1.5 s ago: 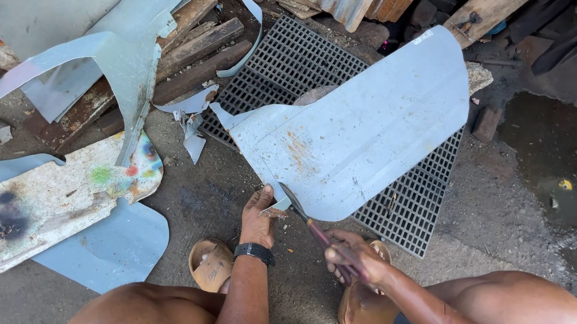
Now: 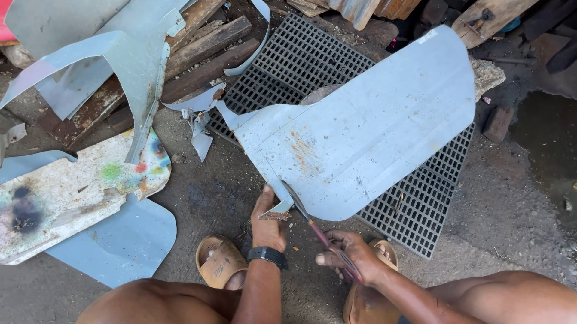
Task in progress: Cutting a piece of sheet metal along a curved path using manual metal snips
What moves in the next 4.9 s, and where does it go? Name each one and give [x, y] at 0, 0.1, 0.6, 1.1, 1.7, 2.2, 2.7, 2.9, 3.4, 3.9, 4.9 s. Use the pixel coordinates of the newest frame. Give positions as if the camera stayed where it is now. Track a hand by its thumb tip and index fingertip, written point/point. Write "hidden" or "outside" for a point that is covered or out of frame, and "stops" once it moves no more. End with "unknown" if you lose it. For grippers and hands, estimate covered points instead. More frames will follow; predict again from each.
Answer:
large light blue metal sheet with rust spot: [364, 131] [366, 129] [363, 131] [361, 128] [386, 142] [383, 137] stops
left hand: [268, 189]/[279, 185] [272, 213]/[279, 205] [330, 228]/[323, 230] [326, 223]/[313, 222] [341, 227]/[333, 232] [317, 218]/[304, 209] [299, 203]/[300, 193] [296, 198]/[298, 193] [285, 189]/[283, 215] [284, 190]/[289, 203] [285, 193]/[285, 208]
right hand: [322, 258]/[320, 244] [322, 258]/[320, 243] [324, 257]/[317, 240] [328, 244]/[320, 238] [340, 247]/[328, 236] [338, 248]/[327, 243] [356, 246]/[329, 241] [350, 262]/[329, 238] [351, 246]/[324, 224] [326, 250]/[326, 232] [322, 253]/[322, 237]

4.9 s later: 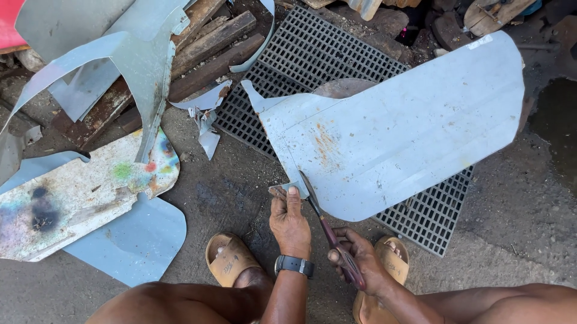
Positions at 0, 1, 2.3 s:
metal snips with dark red handles: [328, 229] [328, 233] [360, 179]
right hand: [331, 253]/[330, 237] [332, 259]/[328, 245] [358, 214]/[371, 188]

